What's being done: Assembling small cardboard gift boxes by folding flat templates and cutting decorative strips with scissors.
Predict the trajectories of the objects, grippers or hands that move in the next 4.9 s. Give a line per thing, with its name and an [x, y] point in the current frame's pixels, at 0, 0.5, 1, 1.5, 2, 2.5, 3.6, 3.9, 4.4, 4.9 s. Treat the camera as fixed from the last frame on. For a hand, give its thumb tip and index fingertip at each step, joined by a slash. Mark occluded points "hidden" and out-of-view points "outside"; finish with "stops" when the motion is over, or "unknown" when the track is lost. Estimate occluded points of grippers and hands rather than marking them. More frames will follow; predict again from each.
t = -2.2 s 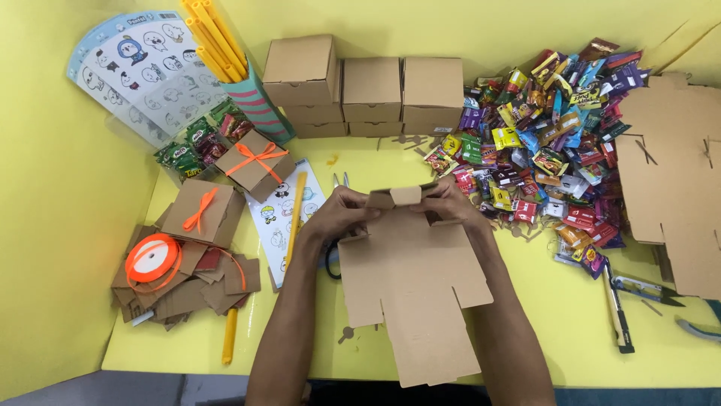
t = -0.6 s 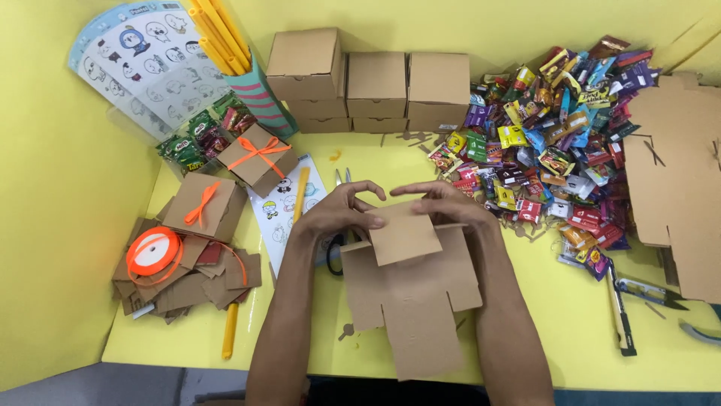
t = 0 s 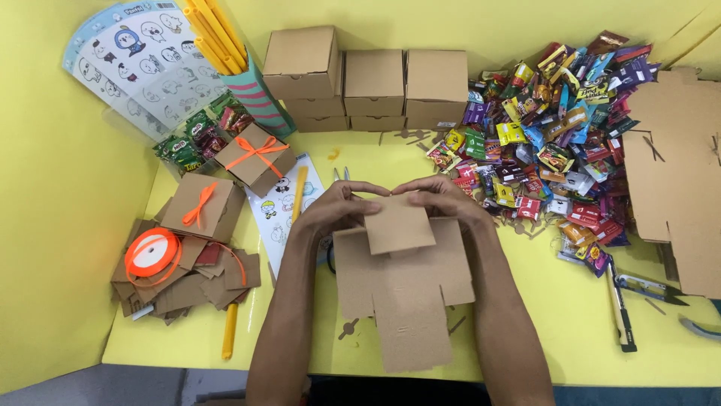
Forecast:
brown cardboard box template: [404, 268] [408, 248] [403, 257] [406, 260] [400, 221] [399, 194] [413, 156] [409, 157] [409, 148] [362, 128]
left hand: [376, 209]/[384, 195] [357, 162]/[387, 189] [372, 218]/[378, 212] [375, 218]/[379, 214] [370, 194]/[374, 190] [332, 153]/[372, 141] [374, 195]/[366, 157] [370, 190]/[358, 170] [364, 172]/[355, 147] [323, 160]/[319, 156]
right hand: [409, 194]/[394, 184] [419, 174]/[421, 190] [417, 224]/[418, 221] [419, 226]/[420, 218] [432, 174]/[418, 156] [423, 179]/[422, 155] [445, 160]/[452, 136] [440, 163]/[449, 135] [444, 158]/[461, 126] [423, 189]/[428, 139]

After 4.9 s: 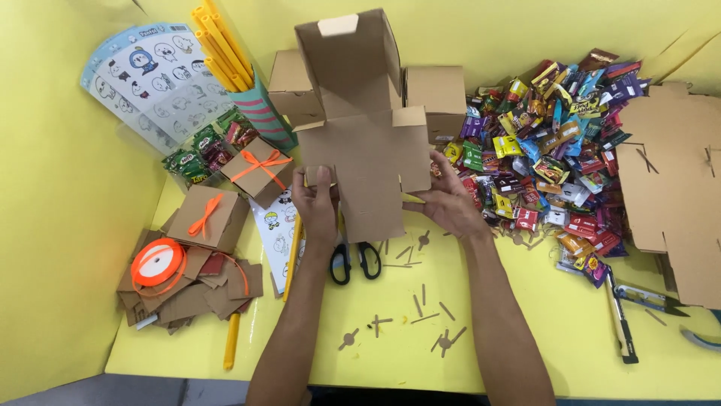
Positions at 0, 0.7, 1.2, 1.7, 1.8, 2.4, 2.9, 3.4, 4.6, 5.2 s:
brown cardboard box template: [363, 141] [364, 144] [385, 144] [406, 156] [402, 152] [389, 157] [385, 156] [381, 156] [393, 149] [394, 150]
left hand: [324, 172]/[321, 168] [323, 171]/[318, 171] [344, 173]/[339, 166] [369, 184]/[365, 170] [365, 180]/[362, 168] [384, 175]/[379, 175] [383, 179]/[373, 170] [377, 171]/[360, 169] [391, 180]/[374, 170] [382, 194]/[375, 175]
right hand: [422, 200]/[426, 152] [419, 183]/[418, 162] [445, 182]/[455, 152] [460, 159]/[453, 181] [458, 160]/[449, 185] [403, 174]/[400, 190] [404, 172]/[398, 187] [403, 182]/[403, 164] [411, 178]/[420, 154] [415, 174]/[422, 153]

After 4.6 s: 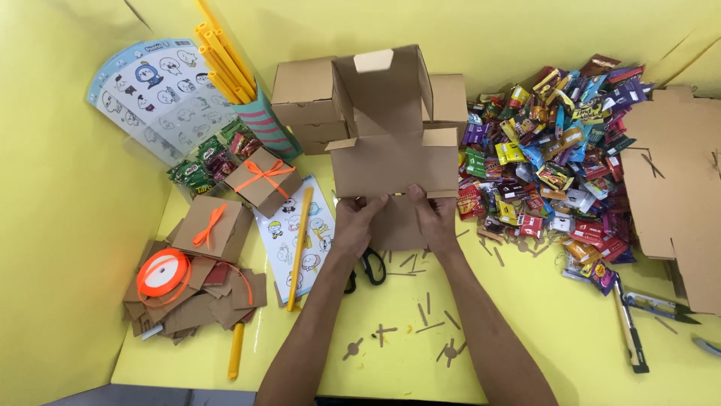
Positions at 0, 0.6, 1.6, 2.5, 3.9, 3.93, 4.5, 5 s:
brown cardboard box template: [394, 158] [396, 159] [377, 134] [376, 134] [400, 148] [396, 151] [400, 166] [418, 159]
left hand: [393, 190]/[376, 179] [385, 202]/[377, 184] [379, 190]/[386, 194] [375, 191]/[381, 201] [358, 195]/[329, 157] [355, 192]/[331, 157] [351, 183]/[352, 164] [407, 236]/[414, 207]
right hand: [413, 187]/[422, 163] [417, 183]/[424, 162] [396, 179]/[394, 212] [427, 183]/[416, 186] [409, 189]/[416, 199] [407, 191]/[413, 201] [440, 178]/[443, 194] [460, 166]/[469, 177]

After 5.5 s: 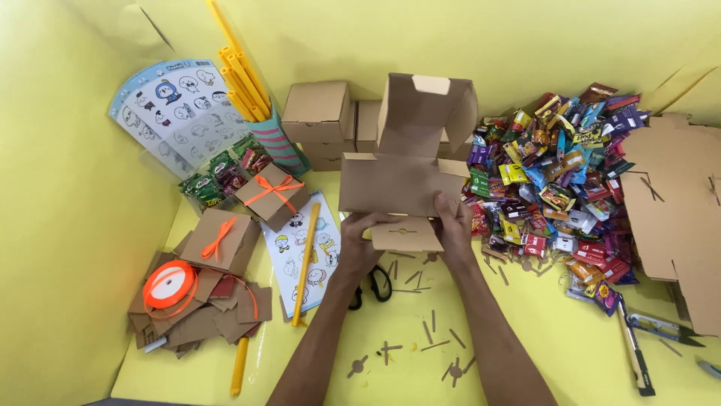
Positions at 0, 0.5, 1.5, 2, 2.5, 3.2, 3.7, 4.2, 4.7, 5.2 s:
brown cardboard box template: [407, 175] [423, 175] [399, 194] [396, 198] [397, 196] [368, 180] [368, 182] [365, 184] [358, 179] [360, 179]
left hand: [397, 232]/[397, 221] [407, 245]/[413, 221] [362, 211]/[347, 183] [366, 211]/[351, 176] [377, 215]/[356, 176] [362, 207]/[322, 171] [366, 208]/[327, 171] [363, 208]/[324, 175] [353, 201]/[314, 172] [360, 202]/[317, 168]
right hand: [439, 193]/[435, 204] [468, 191]/[461, 203] [428, 200]/[428, 206] [419, 207]/[429, 168] [427, 208]/[431, 176] [440, 202]/[431, 179] [431, 210]/[430, 186] [416, 220]/[409, 188] [404, 233]/[397, 191] [386, 253]/[386, 224]

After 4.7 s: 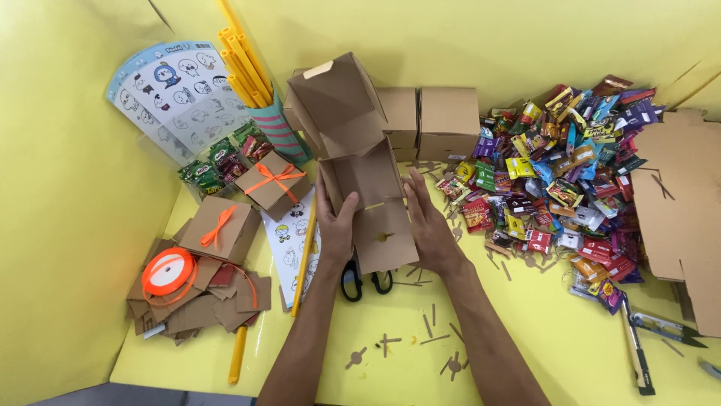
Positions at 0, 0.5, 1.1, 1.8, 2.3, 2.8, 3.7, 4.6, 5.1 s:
brown cardboard box template: [360, 169] [363, 169] [371, 166] [399, 173] [404, 183] [399, 184] [391, 214] [436, 188] [406, 166]
left hand: [355, 191]/[316, 161] [362, 193]/[319, 157] [370, 198]/[333, 163] [394, 219]/[358, 170] [393, 211]/[361, 171] [396, 203]/[379, 170] [389, 216]/[380, 196] [427, 225]/[409, 190] [395, 205]/[387, 194]
right hand: [406, 225]/[401, 183] [387, 246]/[388, 216] [397, 238]/[400, 205] [404, 215]/[421, 204] [397, 212]/[413, 173] [407, 209]/[426, 171] [403, 211]/[410, 185] [425, 199]/[437, 194] [423, 204]/[417, 185]

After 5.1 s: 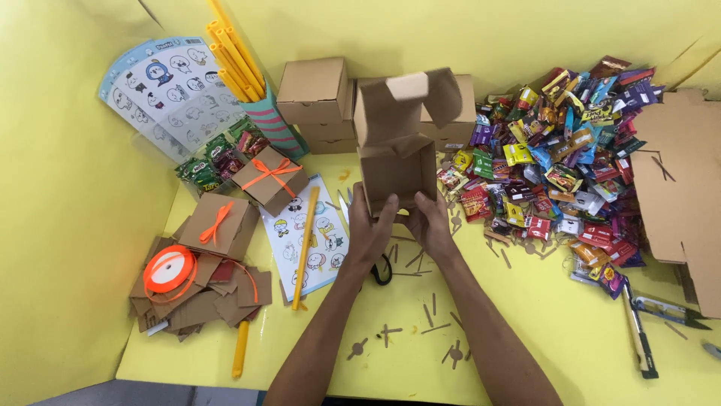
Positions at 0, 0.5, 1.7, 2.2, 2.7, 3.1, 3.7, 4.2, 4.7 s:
brown cardboard box template: [400, 156] [386, 151] [388, 139] [389, 138] [416, 144] [424, 149] [411, 141] [417, 148] [422, 148]
left hand: [390, 195]/[382, 185] [381, 187]/[379, 180] [387, 172]/[377, 157] [385, 173]/[378, 156] [404, 178]/[395, 170] [408, 179]/[397, 176] [397, 179]/[390, 174] [399, 176]/[388, 177] [407, 180]/[396, 179]
right hand: [419, 193]/[412, 174] [409, 195]/[405, 172] [412, 193]/[433, 153] [413, 193]/[433, 154] [424, 194]/[440, 159] [422, 191]/[444, 156] [415, 192]/[429, 172] [413, 196]/[431, 169] [419, 194]/[437, 170]

